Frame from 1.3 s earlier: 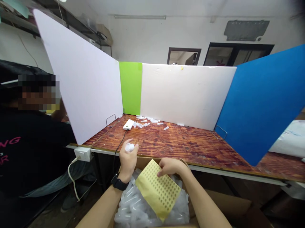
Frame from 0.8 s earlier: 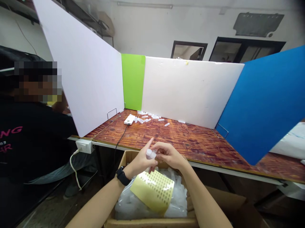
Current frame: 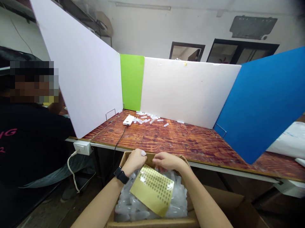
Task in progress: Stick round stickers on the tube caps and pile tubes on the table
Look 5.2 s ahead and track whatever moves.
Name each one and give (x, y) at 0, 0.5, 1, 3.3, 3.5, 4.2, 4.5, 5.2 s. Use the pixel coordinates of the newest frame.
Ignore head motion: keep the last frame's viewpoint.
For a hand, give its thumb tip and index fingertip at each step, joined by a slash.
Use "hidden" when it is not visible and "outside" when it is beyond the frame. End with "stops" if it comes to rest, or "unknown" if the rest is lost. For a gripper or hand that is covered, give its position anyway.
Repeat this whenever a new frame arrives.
yellow sheet of round stickers: (152, 191) (154, 189) (162, 156) (147, 143) (147, 143) (150, 140) (151, 138) (162, 179)
translucent capped tube: (144, 153) (144, 159) (143, 150) (145, 147) (145, 147) (151, 153) (149, 148) (153, 154)
translucent capped tube: (142, 154) (143, 160) (141, 151) (144, 148) (143, 149) (150, 154) (146, 151) (148, 156)
left hand: (145, 158)/(144, 160) (146, 164)/(144, 166) (152, 155)/(152, 158) (155, 148)/(154, 149) (155, 148)/(154, 149) (155, 154)/(155, 145) (154, 149)/(148, 133) (158, 158)/(153, 135)
right hand: (154, 161)/(157, 165) (155, 171)/(156, 171) (167, 142)/(166, 143) (157, 145)/(155, 148) (156, 145)/(155, 148) (156, 150)/(155, 153) (158, 146)/(157, 148) (158, 152)/(159, 155)

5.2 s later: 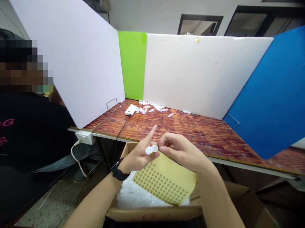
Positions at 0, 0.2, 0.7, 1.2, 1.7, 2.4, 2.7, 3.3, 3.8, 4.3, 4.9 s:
yellow sheet of round stickers: (165, 179) (163, 166) (163, 166) (163, 166) (160, 163) (148, 179) (148, 176) (145, 136) (148, 139) (147, 136) (149, 137)
translucent capped tube: (154, 149) (155, 150) (155, 150) (154, 150) (151, 142) (169, 155) (168, 111) hidden hidden hidden hidden
translucent capped tube: (149, 151) (151, 152) (153, 153) (152, 153) (147, 144) (147, 148) (146, 148) (135, 137) (139, 138) stops
left hand: (161, 154)/(155, 127) (161, 153)/(156, 127) (157, 154)/(158, 128) (159, 154)/(157, 128) (156, 145)/(150, 126) (149, 152)/(151, 154) (147, 154)/(148, 154) (149, 138)/(144, 133) (153, 142)/(151, 138) (154, 139)/(152, 136) (150, 136)/(148, 136)
right hand: (161, 148)/(162, 151) (158, 149)/(161, 152) (156, 150)/(160, 151) (156, 150)/(156, 149) (162, 146)/(159, 145) (170, 148)/(165, 146) (166, 130)/(169, 123) (151, 141)/(149, 139) (155, 139)/(150, 141) (157, 137)/(154, 139) (157, 136)/(153, 138)

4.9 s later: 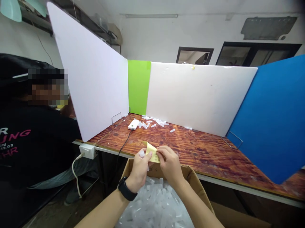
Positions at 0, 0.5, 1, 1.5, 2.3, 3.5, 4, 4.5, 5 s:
yellow sheet of round stickers: (152, 153) (152, 153) (161, 166) (159, 150) (160, 149) (148, 154) (152, 158) (152, 156) (155, 149)
translucent capped tube: (142, 153) (144, 155) (152, 158) (156, 163) (156, 163) (165, 179) (161, 153) (159, 136) (159, 136)
left hand: (153, 152)/(151, 151) (155, 153)/(153, 152) (156, 157)/(152, 141) (158, 164)/(156, 141) (158, 163)/(154, 141) (141, 153)/(144, 150) (145, 153)/(147, 154) (144, 154)/(145, 151) (151, 154)/(151, 148)
right hand: (160, 152)/(156, 154) (161, 153)/(159, 155) (160, 156)/(162, 158) (160, 162)/(162, 165) (158, 160)/(158, 156) (163, 171)/(161, 171) (165, 157)/(166, 166) unknown

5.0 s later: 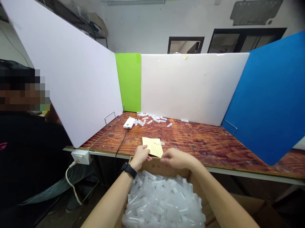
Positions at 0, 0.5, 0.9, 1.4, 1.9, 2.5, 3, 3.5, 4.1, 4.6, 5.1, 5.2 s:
yellow sheet of round stickers: (152, 147) (151, 139) (147, 136) (144, 148) (158, 172) (164, 186) (163, 189) (163, 186) (164, 178) (165, 213) stops
translucent capped tube: (161, 143) (155, 141) hidden hidden hidden hidden hidden hidden hidden hidden hidden hidden
left hand: (149, 152)/(148, 146) (149, 156)/(146, 151) (148, 154)/(147, 149) (147, 152)/(148, 147) (155, 175)/(152, 156) (148, 173)/(146, 152) (152, 171)/(157, 157) (151, 167)/(154, 154) (148, 167)/(153, 159) (149, 166)/(147, 157) (164, 167)/(165, 156) (162, 163)/(163, 154)
right hand: (161, 161)/(162, 164) (157, 141)/(160, 142) (161, 127)/(163, 129) (159, 186)/(158, 181) (160, 203)/(152, 188) (147, 214)/(154, 204) (150, 219)/(142, 216) (156, 203)/(152, 196) (154, 199)/(154, 193) (160, 166)/(162, 168) (159, 175)/(157, 170) (158, 177)/(156, 170)

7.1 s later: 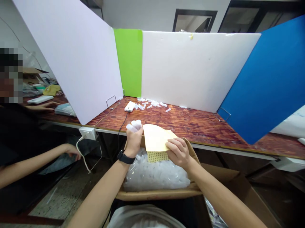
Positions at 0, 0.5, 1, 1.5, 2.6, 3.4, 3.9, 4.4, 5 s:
yellow sheet of round stickers: (158, 154) (158, 154) (154, 147) (160, 141) (165, 124) (163, 128) (161, 128) (169, 129) (172, 139)
plain yellow sheet: (159, 138) (149, 174) (152, 172) stops
bunch of translucent capped tubes: (134, 126) (130, 127) (149, 133) (152, 134) (146, 132) (147, 136) (148, 134) (152, 131) (155, 134)
left hand: (145, 127)/(141, 127) (141, 125)/(137, 125) (155, 138)/(153, 138) (153, 137)/(156, 135) (157, 139)/(153, 135) (158, 143)/(158, 138) (157, 142)/(156, 138) (160, 135)/(159, 134) (162, 137)/(159, 139)
right hand: (169, 148)/(165, 152) (155, 160)/(151, 158) (162, 143)/(162, 137) (171, 137)/(165, 136) (163, 137)/(160, 136) (162, 139)/(161, 141) (163, 140)/(161, 142) (166, 134)/(166, 136) (166, 131)/(164, 134)

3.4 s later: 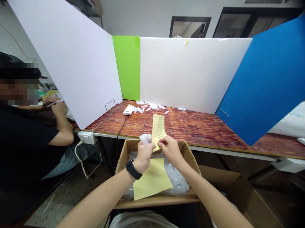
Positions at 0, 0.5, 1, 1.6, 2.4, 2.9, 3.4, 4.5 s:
yellow sheet of round stickers: (159, 132) (157, 132) (165, 133) (165, 144) (151, 147) (151, 147) (154, 128) (138, 128)
bunch of translucent capped tubes: (145, 139) (146, 138) (150, 134) (153, 137) (152, 138) (152, 138) (139, 129) (135, 132)
left hand: (156, 146)/(156, 141) (155, 146)/(155, 142) (158, 138)/(157, 138) (160, 141)/(157, 142) (157, 140)/(155, 142) (159, 141)/(158, 143) (147, 130)/(145, 129) (144, 130)/(141, 130)
right hand: (160, 143)/(159, 144) (161, 143)/(159, 145) (164, 138)/(164, 140) (163, 135)/(162, 137) (161, 135)/(160, 138) (157, 135)/(156, 136) (158, 132)/(157, 131) (154, 133)/(150, 136)

